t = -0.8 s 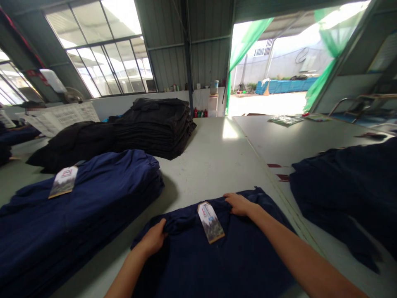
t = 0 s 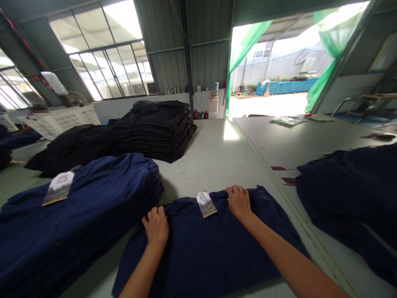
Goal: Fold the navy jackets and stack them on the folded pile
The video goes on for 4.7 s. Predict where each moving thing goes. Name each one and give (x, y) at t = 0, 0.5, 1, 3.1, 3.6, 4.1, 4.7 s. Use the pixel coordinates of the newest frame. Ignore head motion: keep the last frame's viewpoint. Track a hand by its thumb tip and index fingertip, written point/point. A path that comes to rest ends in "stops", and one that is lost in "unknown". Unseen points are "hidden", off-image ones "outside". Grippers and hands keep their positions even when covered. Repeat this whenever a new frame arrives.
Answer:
navy jacket with hang tag: (208, 242) (211, 241) outside outside outside (50, 214) (81, 213)
left hand: (164, 217)/(165, 211) (184, 226)/(183, 213) outside outside outside outside (24, 232)/(38, 209)
right hand: (230, 199)/(226, 192) (225, 212)/(223, 201) outside/(243, 277) (229, 290)/(230, 253) (181, 281)/(192, 237) (97, 161)/(98, 138) (80, 183)/(97, 172)

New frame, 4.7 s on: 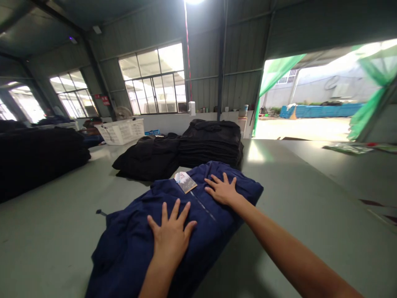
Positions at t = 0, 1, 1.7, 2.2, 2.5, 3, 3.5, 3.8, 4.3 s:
navy jacket with hang tag: (183, 215) (244, 186) stops
left hand: (188, 223)/(187, 205) outside/(287, 297) outside outside outside outside outside outside outside
right hand: (205, 187)/(205, 180) outside/(304, 281) unknown

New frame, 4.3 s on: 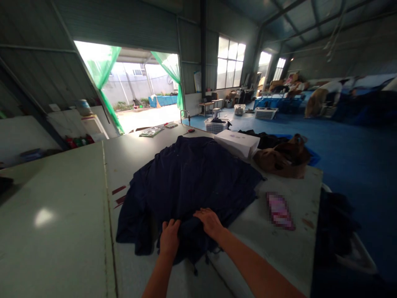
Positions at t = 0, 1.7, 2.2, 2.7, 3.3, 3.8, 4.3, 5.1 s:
navy jacket with hang tag: (192, 186) (178, 220) outside outside outside outside outside outside
left hand: (174, 231)/(181, 222) outside unknown
right hand: (202, 222)/(193, 216) outside unknown

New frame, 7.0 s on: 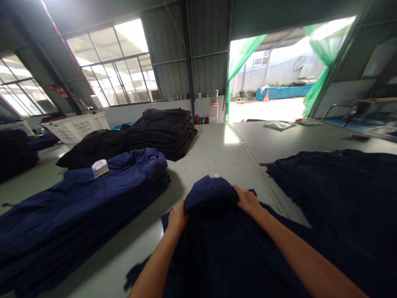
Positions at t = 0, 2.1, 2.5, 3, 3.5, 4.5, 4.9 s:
navy jacket with hang tag: (214, 240) (207, 239) (208, 227) (212, 225) (214, 226) (216, 235) (219, 239)
left hand: (184, 214)/(186, 207) (187, 217)/(186, 207) (175, 211)/(169, 199) (194, 231)/(190, 217) (201, 233)/(201, 215) (189, 248)/(196, 233) (219, 283)/(223, 263)
right hand: (236, 199)/(232, 188) (230, 242)/(224, 233) (244, 212)/(230, 200) (248, 241)/(246, 225) (229, 239)/(224, 219) (238, 249)/(232, 225) (246, 273)/(235, 246)

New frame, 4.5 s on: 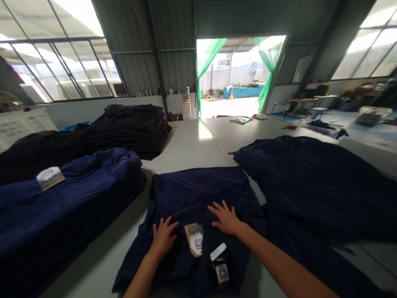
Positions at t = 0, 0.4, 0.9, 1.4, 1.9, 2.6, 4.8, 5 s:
left hand: (172, 238)/(178, 223) (200, 257)/(203, 240) (198, 266)/(195, 232) (198, 253)/(209, 249) (201, 246)/(203, 248) (208, 243)/(206, 245) (182, 230)/(185, 225) (177, 241)/(181, 225)
right hand: (214, 225)/(208, 207) (221, 241)/(212, 224) (227, 245)/(214, 234) (226, 257)/(216, 249) (216, 241)/(214, 237) (209, 243)/(209, 239) (227, 234)/(214, 215) (232, 234)/(218, 220)

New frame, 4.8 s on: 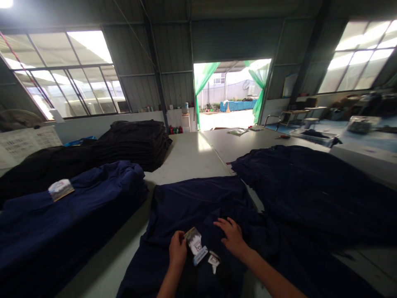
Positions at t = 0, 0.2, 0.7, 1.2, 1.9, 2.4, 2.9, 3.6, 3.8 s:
navy jacket with hang tag: (200, 228) (199, 228) (198, 230) (199, 232) (200, 235) (200, 234) (195, 235) (196, 232) (195, 231)
left hand: (184, 240)/(187, 234) (179, 251)/(182, 235) (175, 256)/(176, 230) (160, 255)/(165, 239) (160, 255)/(163, 236) (172, 258)/(174, 234) unknown
right hand: (227, 242)/(215, 224) (233, 242)/(218, 228) (220, 238)/(204, 217) (233, 244)/(233, 233) (239, 288)/(240, 284) (224, 224)/(216, 222) (214, 246)/(205, 224) (223, 244)/(220, 225) (217, 245)/(217, 227)

